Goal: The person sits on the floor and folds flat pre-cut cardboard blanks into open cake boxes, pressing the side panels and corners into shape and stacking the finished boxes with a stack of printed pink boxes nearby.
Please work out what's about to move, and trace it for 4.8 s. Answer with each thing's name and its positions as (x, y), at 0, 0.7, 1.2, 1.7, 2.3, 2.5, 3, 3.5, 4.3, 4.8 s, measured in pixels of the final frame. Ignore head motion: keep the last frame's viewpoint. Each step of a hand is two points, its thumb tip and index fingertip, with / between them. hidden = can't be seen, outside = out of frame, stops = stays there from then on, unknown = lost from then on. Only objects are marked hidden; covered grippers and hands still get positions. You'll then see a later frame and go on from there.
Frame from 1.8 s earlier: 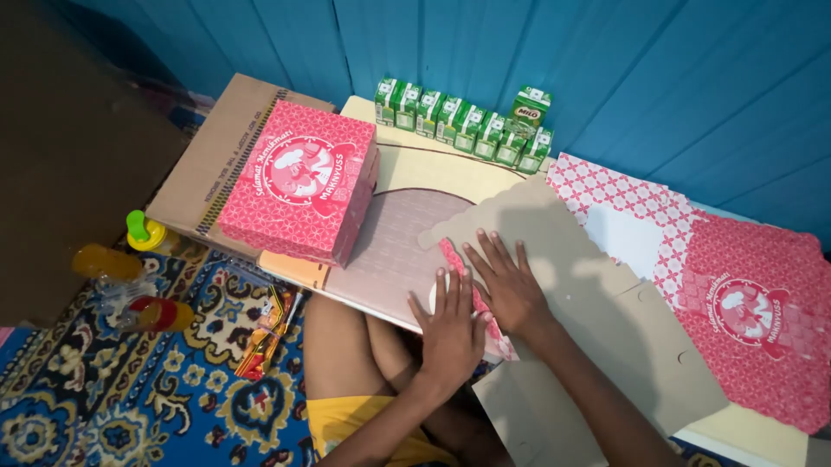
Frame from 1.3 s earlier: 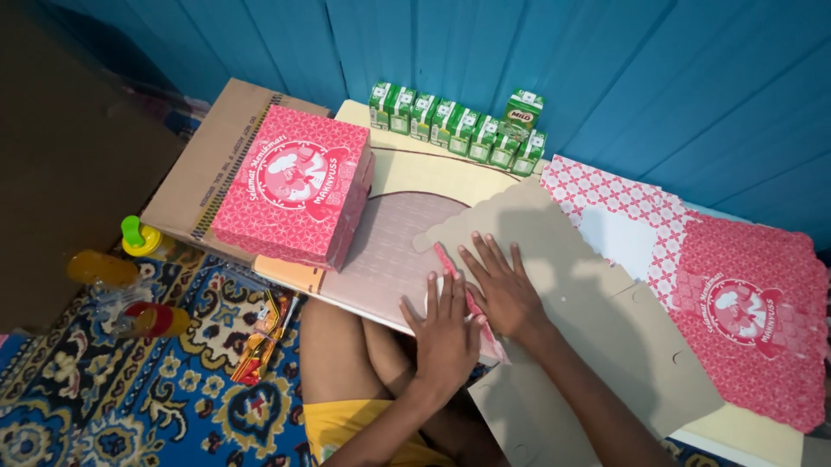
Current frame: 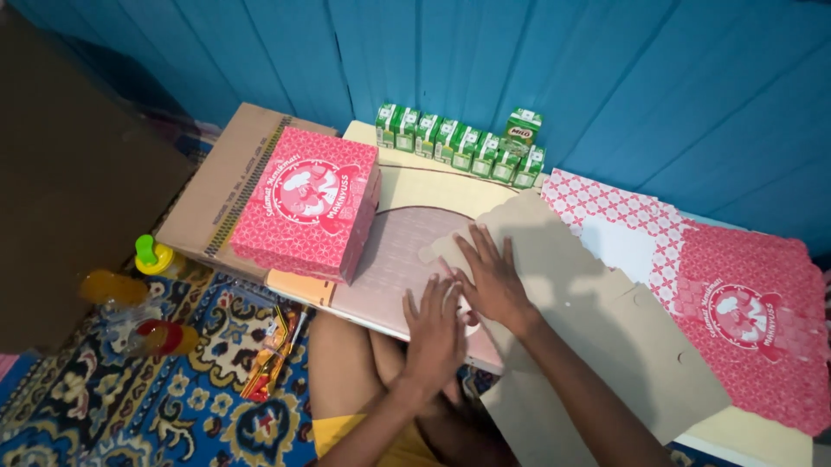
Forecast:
grey cardboard box blank with pink printed side: (578, 337) (630, 314) (631, 322) (632, 324) (630, 324) (634, 323) (631, 324) stops
left hand: (465, 319)/(459, 285) (507, 335)/(513, 327) (500, 345)/(517, 326) (510, 315)/(522, 316) (523, 336)/(521, 320) (539, 344)/(521, 316) (529, 336)/(516, 315) (498, 327)/(499, 286) (498, 327)/(498, 284) (492, 322)/(491, 279)
right hand: (457, 276)/(459, 238) (516, 320)/(504, 280) (567, 366)/(569, 355) (580, 351)/(577, 352) (570, 351)/(571, 351) (552, 349)/(565, 351) (556, 347)/(571, 351) (559, 345)/(556, 345) (522, 328)/(522, 331) (511, 316)/(504, 313)

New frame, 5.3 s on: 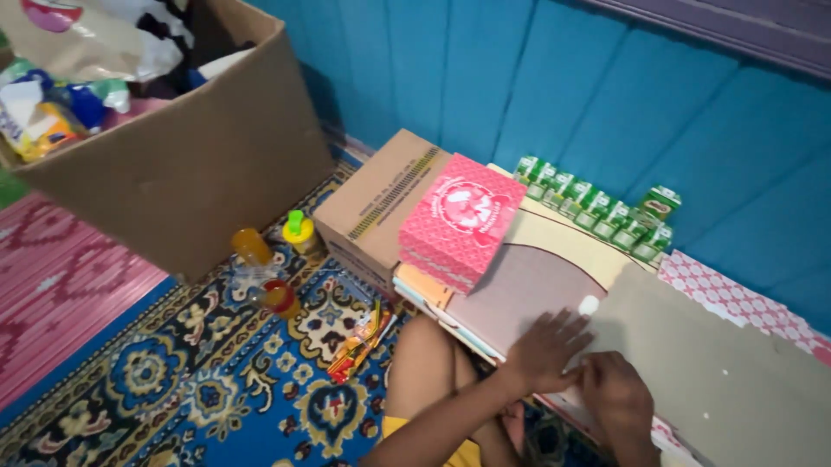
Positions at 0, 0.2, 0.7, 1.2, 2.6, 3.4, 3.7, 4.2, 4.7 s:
grey cardboard box blank with pink printed side: (717, 389) (713, 386) (709, 388) (730, 424) (725, 416) (724, 417) stops
left hand: (581, 367)/(589, 334) (581, 372)/(587, 334) (582, 370)/(584, 333) (594, 388)/(591, 349) (585, 376)/(587, 334) (581, 378)/(585, 337) (580, 378)/(583, 338) (578, 378)/(585, 338) (598, 398)/(592, 379)
right hand: (590, 368)/(589, 363) (589, 369)/(588, 367) (590, 369)/(588, 367) (597, 394)/(596, 383) (615, 409)/(613, 402) (589, 381)/(594, 376) (586, 372)/(590, 375) (584, 383)/(592, 371) (647, 441)/(652, 433)

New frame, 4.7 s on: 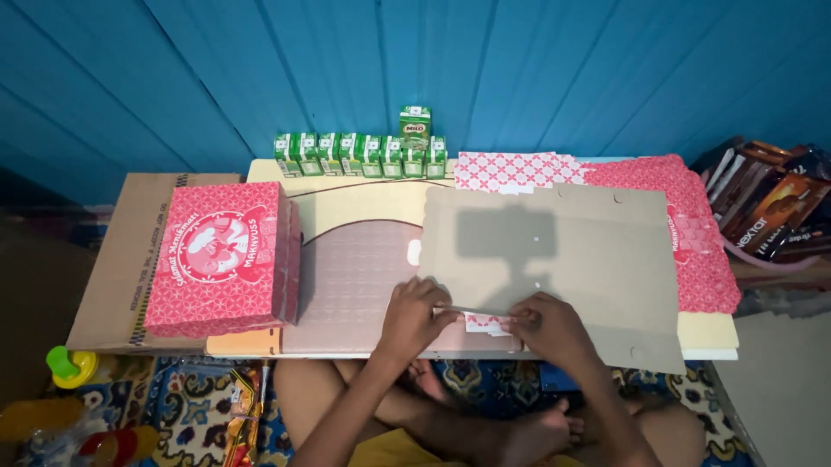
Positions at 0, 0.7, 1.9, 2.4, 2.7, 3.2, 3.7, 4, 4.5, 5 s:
grey cardboard box blank with pink printed side: (549, 274) (548, 273) (547, 277) (547, 278) (543, 277) (537, 276) (534, 275) (535, 275) (529, 274) (501, 241)
left hand: (461, 320)/(449, 307) (474, 314)/(447, 301) (460, 316)/(446, 303) (443, 320)/(445, 305) (419, 329)/(422, 297) (407, 322)/(411, 312) (407, 301)/(411, 297) (407, 301)/(412, 293) (406, 303)/(407, 291) (401, 302)/(398, 295)
right hand: (511, 326)/(513, 315) (501, 312)/(515, 315) (496, 315)/(494, 305) (469, 314)/(469, 311) (467, 316)/(465, 312) (458, 317)/(455, 314) (458, 319)/(452, 312) (458, 316)/(452, 311) (420, 317)/(432, 297) (415, 289)/(426, 279)

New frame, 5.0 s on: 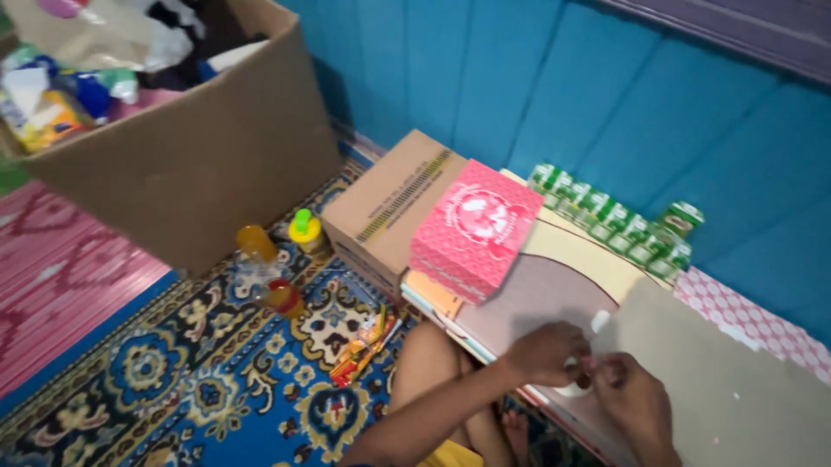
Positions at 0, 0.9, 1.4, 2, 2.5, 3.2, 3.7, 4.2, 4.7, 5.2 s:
grey cardboard box blank with pink printed side: (734, 402) (738, 395) (740, 400) (749, 419) (756, 448) (756, 457) (753, 459) (756, 465) (756, 465) outside
left hand: (581, 372)/(578, 365) (592, 375)/(592, 365) (594, 376)/(592, 367) (592, 382)/(588, 383) (586, 379)/(603, 360) (574, 378)/(602, 362) (577, 382)/(602, 363) (583, 387)/(604, 364) (583, 385)/(603, 363) (606, 414)/(617, 406)
right hand: (595, 372)/(606, 371) (605, 379)/(612, 380) (603, 375)/(614, 384) (605, 385)/(613, 383) (592, 387)/(597, 377) (599, 384)/(597, 382) (612, 385)/(610, 383) (638, 423)/(634, 418) (637, 423)/(636, 416) outside

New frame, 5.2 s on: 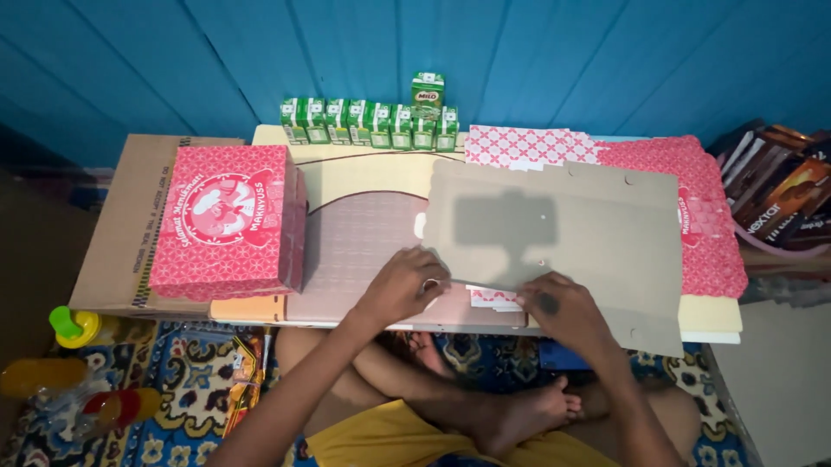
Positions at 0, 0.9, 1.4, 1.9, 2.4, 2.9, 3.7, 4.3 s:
grey cardboard box blank with pink printed side: (554, 252) (561, 255) (560, 255) (544, 324) (547, 322) stops
left hand: (443, 293)/(447, 280) (451, 284)/(441, 279) (451, 280)/(443, 274) (425, 245)/(409, 217) (462, 252)/(454, 262) (462, 245)/(454, 243) (463, 247)/(454, 249) (466, 280)/(459, 291)
right hand: (523, 300)/(524, 289) (519, 294)/(524, 290) (519, 293)/(525, 289) (480, 303)/(468, 291) (466, 247)/(455, 218) (464, 245)/(453, 214) stops

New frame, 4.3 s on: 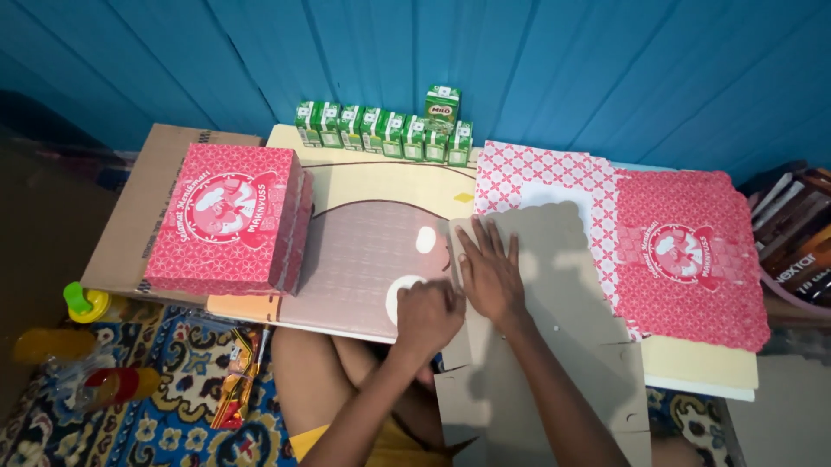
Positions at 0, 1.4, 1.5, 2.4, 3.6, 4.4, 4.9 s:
left hand: (459, 299)/(452, 308) (458, 282)/(451, 244) (465, 279)/(457, 242) (455, 282)/(450, 243) (455, 282)/(455, 246) (452, 288)/(459, 288) (446, 296)/(452, 291)
right hand: (463, 257)/(458, 230) (466, 265)/(455, 239) (468, 269)/(456, 237) (467, 267)/(456, 236) (465, 268)/(455, 238) (658, 443)/(684, 435) (688, 429)/(701, 418)

